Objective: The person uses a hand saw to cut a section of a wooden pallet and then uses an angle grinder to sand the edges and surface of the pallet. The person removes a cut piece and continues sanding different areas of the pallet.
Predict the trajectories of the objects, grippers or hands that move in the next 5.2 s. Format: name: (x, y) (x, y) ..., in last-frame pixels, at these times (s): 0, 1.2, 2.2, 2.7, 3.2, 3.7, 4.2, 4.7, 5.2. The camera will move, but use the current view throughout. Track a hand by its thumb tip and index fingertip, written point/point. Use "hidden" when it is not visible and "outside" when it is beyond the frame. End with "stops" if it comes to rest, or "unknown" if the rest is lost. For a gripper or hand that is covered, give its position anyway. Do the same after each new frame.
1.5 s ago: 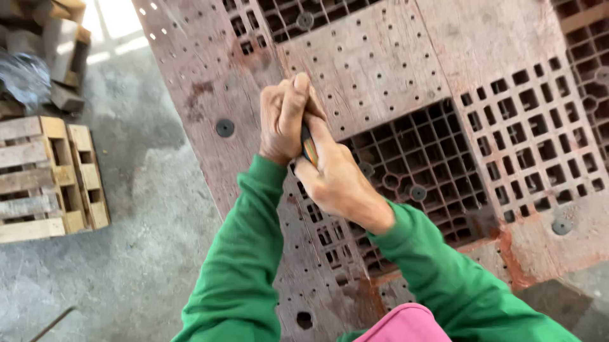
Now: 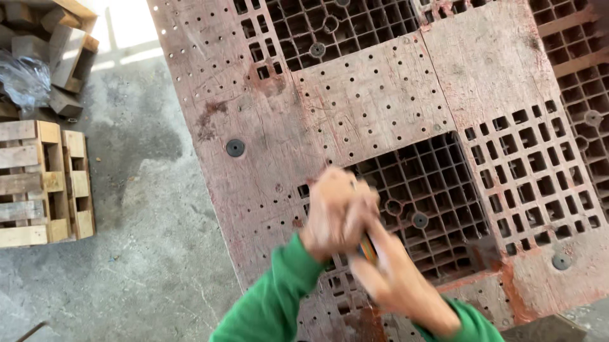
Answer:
hand saw with orange and black handle: (364, 245) (334, 160) (374, 264) (383, 273) (374, 269) (372, 253) (379, 264) (366, 247) (354, 205)
left hand: (368, 180)/(366, 189) (356, 130)/(350, 151) (384, 195)/(364, 220) (386, 207)/(372, 226) (381, 218)/(364, 232) (371, 177)/(356, 204) (383, 189)/(363, 217) (376, 185)/(367, 204) (376, 162)/(367, 181)
right hand: (347, 236)/(345, 188) (326, 190)/(328, 143) (358, 260)/(356, 204) (365, 271)/(362, 210) (367, 275)/(361, 226) (348, 249)/(349, 180) (362, 263)/(359, 197) (357, 248)/(359, 191) (347, 220)/(351, 165)

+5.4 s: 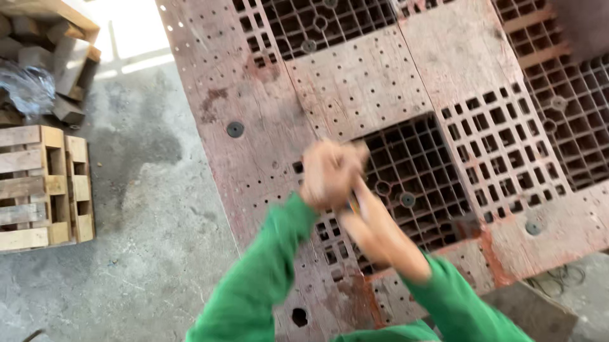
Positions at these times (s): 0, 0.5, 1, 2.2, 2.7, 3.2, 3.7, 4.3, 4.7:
hand saw with orange and black handle: (353, 203) (367, 215) (374, 234) (342, 161) (344, 182) (383, 236) (380, 237) (366, 217) (383, 248)
left hand: (359, 141)/(349, 164) (366, 143)/(360, 168) (374, 175)/(359, 197) (354, 121)/(346, 147) (356, 140)/(341, 159) (389, 186)/(372, 208) (380, 173)/(369, 192) (383, 171)/(365, 189) (383, 186)/(373, 204)
right hand: (344, 206)/(341, 160) (351, 222)/(347, 163) (359, 242)/(356, 189) (338, 187)/(335, 143) (341, 194)/(341, 152) (379, 256)/(373, 210) (363, 241)/(361, 182) (378, 188)/(360, 186) (361, 232)/(359, 194)

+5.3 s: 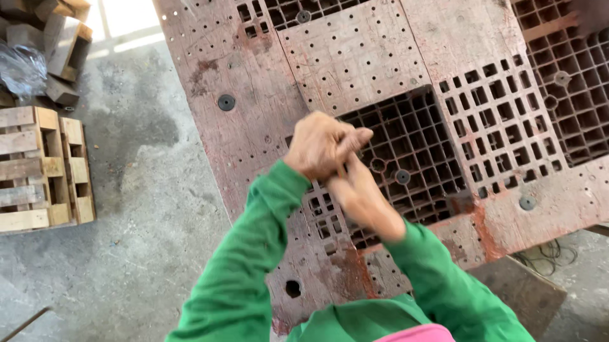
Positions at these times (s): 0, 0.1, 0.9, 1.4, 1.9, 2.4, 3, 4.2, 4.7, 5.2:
hand saw with orange and black handle: (338, 171) (358, 212) (358, 204) (357, 199) (350, 174) (369, 262) (370, 263) (363, 232) (373, 248) (360, 238)
left hand: (374, 140)/(346, 157) (385, 169)/(362, 182) (385, 171)/(361, 182) (394, 178)/(361, 185) (413, 224)/(378, 224) (402, 241)/(368, 237) (400, 244)/(366, 239) (385, 180)/(368, 192) (397, 195)/(367, 200) (388, 206)/(362, 207)
right hand: (329, 186)/(326, 158) (353, 225)/(349, 190) (352, 220)/(347, 188) (352, 225)/(348, 193) (372, 263)/(371, 223) (362, 272)/(361, 246) (365, 274)/(365, 252) (348, 227)/(352, 177) (348, 210)/(353, 173) (351, 236)/(346, 207)

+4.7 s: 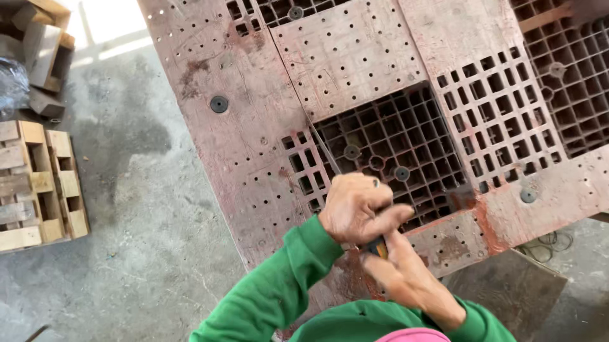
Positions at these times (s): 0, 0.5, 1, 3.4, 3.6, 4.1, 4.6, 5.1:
hand saw with orange and black handle: (375, 245) (362, 235) (354, 201) (491, 134) (486, 135) (519, 162) outside (448, 314)
perforated square pallet piece: (348, 56) (348, 56) (348, 56) (294, 164) (278, 236) (268, 227) (273, 212) (332, 213)
left hand: (399, 190)/(367, 196) (389, 201)/(361, 204) (389, 182)/(366, 189) (270, 190)/(270, 183) (257, 264)/(267, 265) (269, 253)/(274, 264) (287, 269)/(286, 274) (370, 259)/(363, 258)
right hand: (347, 207)/(350, 168) (351, 234)/(344, 204) (354, 228)/(348, 195) (457, 205)/(468, 185) (459, 210)/(464, 189) (504, 221)/(529, 194) outside (429, 332)/(432, 324)

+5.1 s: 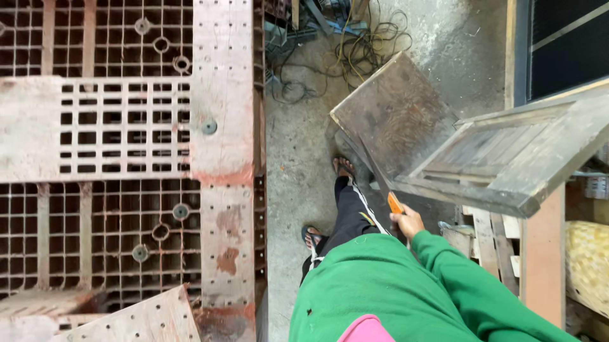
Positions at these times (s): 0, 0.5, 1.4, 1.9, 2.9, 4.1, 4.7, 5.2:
hand saw with orange and black handle: (384, 187) (385, 125) (397, 113) (372, 43) (375, 54) outside outside outside
perforated square pallet piece: (143, 323) (221, 191) outside outside hidden hidden hidden hidden
left hand: (219, 295)/(224, 294) (263, 197)/(260, 199) (329, 6)/(311, 21) outside/(307, 14) outside outside outside outside
right hand: (391, 215)/(389, 206) (396, 143)/(394, 135) (399, 133)/(402, 126) (376, 59)/(378, 58) (377, 58)/(378, 58) outside outside outside

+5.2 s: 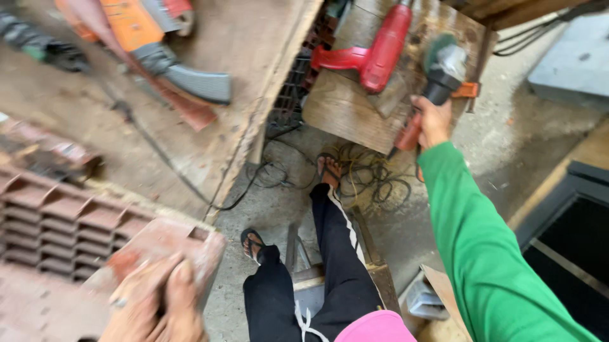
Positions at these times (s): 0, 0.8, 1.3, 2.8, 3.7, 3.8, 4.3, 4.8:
angle grinder with green disc: (432, 95) (418, 180) (198, 229) outside outside stops
left hand: (183, 268)/(179, 260) (156, 281)/(157, 268) outside outside outside outside outside outside
right hand: (415, 99)/(433, 95) (390, 214)/(394, 204) (150, 319)/(146, 269) outside outside outside outside outside

